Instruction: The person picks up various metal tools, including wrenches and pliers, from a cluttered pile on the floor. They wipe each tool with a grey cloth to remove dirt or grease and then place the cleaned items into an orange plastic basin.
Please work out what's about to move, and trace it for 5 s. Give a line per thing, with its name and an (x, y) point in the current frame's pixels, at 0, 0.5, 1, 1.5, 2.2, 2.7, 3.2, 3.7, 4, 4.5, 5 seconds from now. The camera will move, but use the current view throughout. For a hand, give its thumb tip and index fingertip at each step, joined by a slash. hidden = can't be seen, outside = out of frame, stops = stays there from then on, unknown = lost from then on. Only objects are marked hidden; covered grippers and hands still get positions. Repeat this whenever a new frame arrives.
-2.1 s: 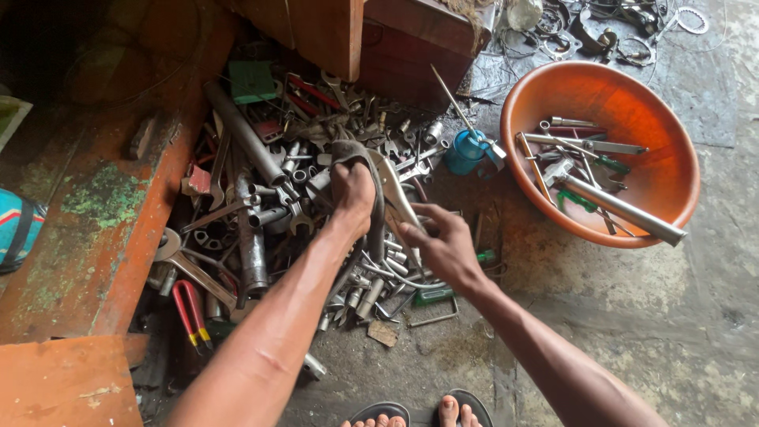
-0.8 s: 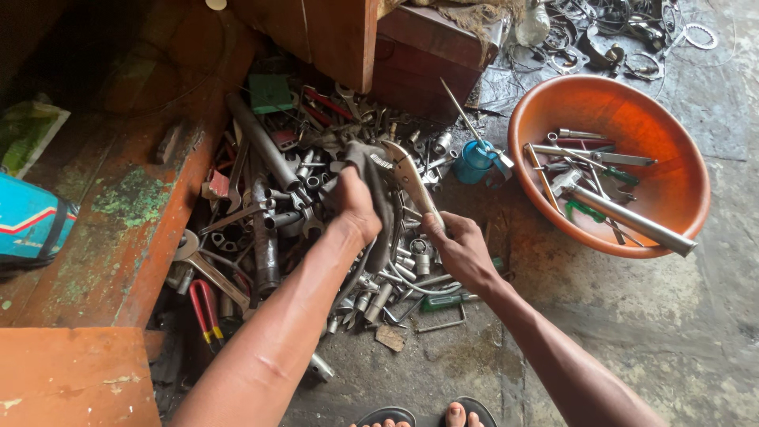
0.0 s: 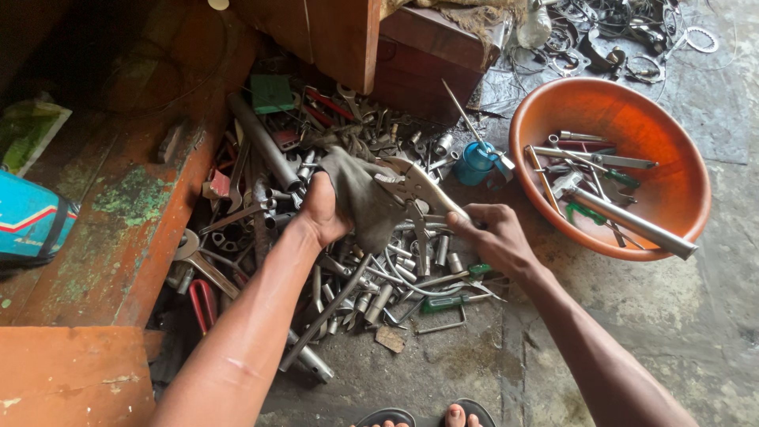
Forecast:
grey cloth: (362, 196) (377, 212) (368, 204) (371, 207) (375, 219) (379, 209) (380, 214) (377, 222) (374, 216) (340, 167) (366, 198)
silver locking pliers: (420, 193) (418, 198) (420, 194) (420, 198) (419, 205) (417, 203) (418, 207) (412, 215) (413, 205) (392, 205) (402, 204)
left hand: (350, 170)/(376, 176) (366, 200)/(364, 199) (362, 182)/(375, 179) (364, 178)/(381, 184) (377, 202)/(385, 200) (386, 207)/(389, 203) (383, 205)/(387, 200) (379, 206)/(383, 202) (372, 191)/(375, 189) (354, 168)/(361, 174) (373, 175)/(375, 175)
right hand: (451, 220)/(451, 229) (448, 224)/(457, 224) (450, 216)/(459, 218) (451, 225)/(458, 222) (452, 231)/(461, 230) (450, 227)/(451, 232) (448, 234)/(450, 234) (443, 241)/(447, 235) (439, 233)/(445, 235) (413, 229)/(423, 230) (423, 229)/(431, 229)

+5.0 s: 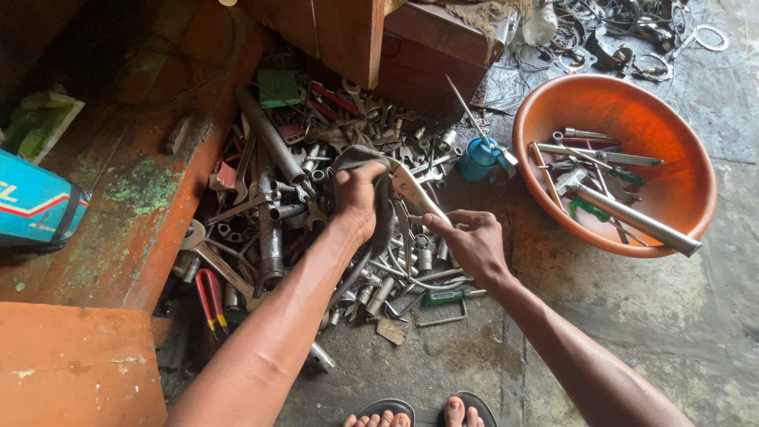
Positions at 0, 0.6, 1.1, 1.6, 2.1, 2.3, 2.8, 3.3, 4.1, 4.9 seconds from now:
grey cloth: (374, 190) (379, 192) (373, 216) (373, 204) (374, 184) (374, 173) (372, 185) (357, 183) (408, 197) (394, 200)
silver locking pliers: (409, 196) (409, 205) (410, 215) (412, 202) (410, 203) (409, 203) (413, 201) (414, 177) (425, 168) (411, 177)
left hand: (381, 167)/(383, 167) (382, 189)/(390, 184) (382, 182)/(385, 191) (373, 184)/(375, 182) (386, 189)/(377, 197) (386, 189)/(374, 196) (365, 177)/(377, 167) (393, 178)/(400, 186) (410, 218)/(421, 193) (400, 200)/(401, 181)
right hand: (430, 220)/(438, 222) (434, 227)/(438, 233) (438, 231)/(443, 237) (446, 217)/(439, 240) (436, 223)/(434, 236) (434, 225)/(435, 237) (440, 221)/(439, 235) (440, 204)/(428, 222) (453, 188)/(444, 210) (465, 172)/(425, 199)

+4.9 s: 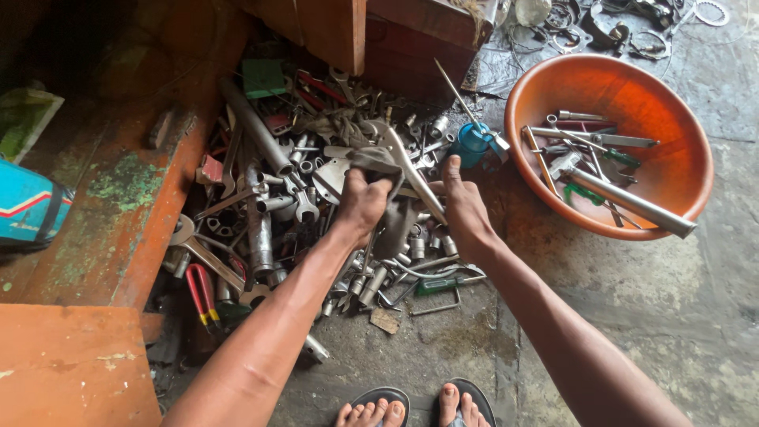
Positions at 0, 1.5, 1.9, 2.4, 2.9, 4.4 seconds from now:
grey cloth: (387, 190) (369, 173) (417, 207) (416, 217) (411, 207) (425, 179)
silver locking pliers: (403, 166) (390, 154) (428, 141) (417, 139) (417, 131) (416, 155)
left hand: (392, 190)/(393, 170) (384, 195)/(389, 189) (391, 199)/(399, 205) (388, 214)/(394, 212) (390, 199)/(409, 211) (400, 173)/(408, 207)
right hand: (457, 160)/(418, 188) (409, 213)/(417, 201) (441, 174)/(431, 181) (437, 173)/(427, 180) (438, 160)/(425, 167) (436, 144)/(432, 164)

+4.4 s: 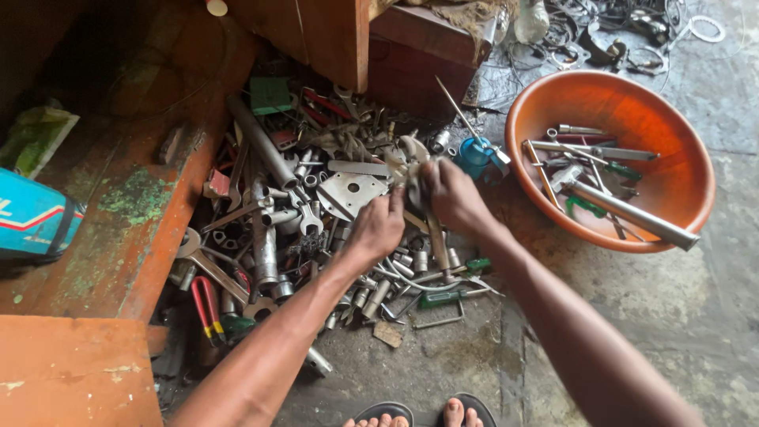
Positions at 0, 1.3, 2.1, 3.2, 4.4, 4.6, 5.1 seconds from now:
grey cloth: (420, 196) (423, 196) (419, 224) (432, 229) (401, 253) (422, 213) (428, 172)
silver locking pliers: (410, 172) (370, 159) (361, 160) (359, 175) (354, 198) (365, 199) (396, 245)
left hand: (396, 190)/(404, 223) (376, 171)/(379, 164) (373, 153)/(385, 157) (365, 151)/(374, 167) (357, 157)/(370, 168) (333, 156)/(379, 187) (407, 200)/(414, 250)
right hand: (430, 162)/(427, 180) (440, 183)/(434, 198) (442, 176)/(441, 187) (461, 198)/(460, 201) (415, 208)/(415, 210) (441, 179)/(434, 179) (414, 166)/(415, 159)

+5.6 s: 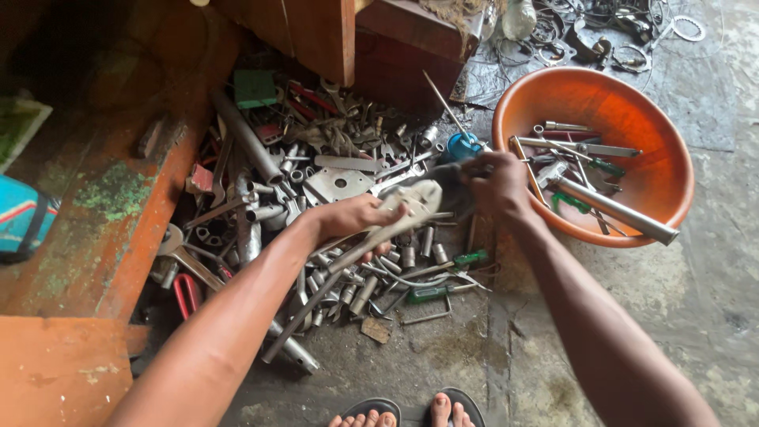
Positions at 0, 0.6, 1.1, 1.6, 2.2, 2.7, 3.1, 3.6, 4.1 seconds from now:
grey cloth: (453, 184) (449, 193) (460, 191) (443, 182) (442, 186) (461, 201) (464, 206) (410, 197) (402, 204)
silver locking pliers: (397, 216) (506, 151) (551, 154) stops
silver open-end wrench: (397, 179) (397, 179) (397, 179) (397, 179) (397, 179) (405, 171) (397, 167) (418, 137) (394, 145)
left hand: (402, 207)/(396, 234) (435, 158)/(428, 163) (378, 177)/(371, 180) (368, 189)/(377, 181) (371, 191)/(379, 180) (376, 190)/(392, 170) (359, 171)/(353, 154) (398, 178)/(383, 173) (374, 190)/(383, 201)
right hand: (462, 179)/(458, 170) (494, 147)/(471, 159) (473, 156)/(474, 146) (461, 180)/(462, 144) (468, 159)/(462, 164) (478, 167)/(474, 164) (464, 169)/(446, 170) (412, 187)/(394, 175) (413, 192)/(397, 189)

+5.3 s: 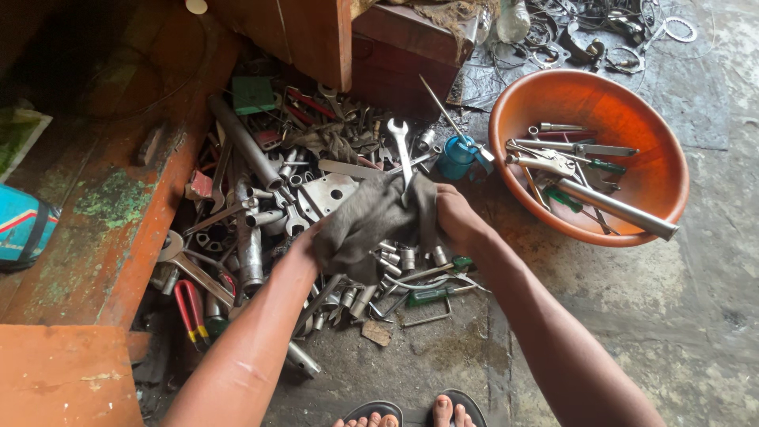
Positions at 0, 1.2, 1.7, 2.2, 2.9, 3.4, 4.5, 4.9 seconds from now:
grey cloth: (374, 222) (385, 224) (388, 245) (387, 248) (384, 250) (438, 216) (429, 220) (424, 226)
silver open-end wrench: (403, 154) (407, 169) (418, 143) (384, 160) (415, 216) (414, 206) (406, 214) (407, 208)
left hand: (371, 205)/(377, 218) (357, 205)/(360, 197) (402, 185)/(398, 199) (400, 201)/(396, 213) (409, 237)/(408, 243) (397, 241)/(396, 243) (392, 234)/(370, 246) (399, 220)/(381, 238)
right hand: (418, 194)/(403, 195) (406, 205)/(392, 192) (416, 204)/(405, 192) (421, 198)/(410, 189) (435, 186)/(425, 190) (443, 183)/(432, 186) (436, 189)/(431, 191) (439, 187)/(439, 180)

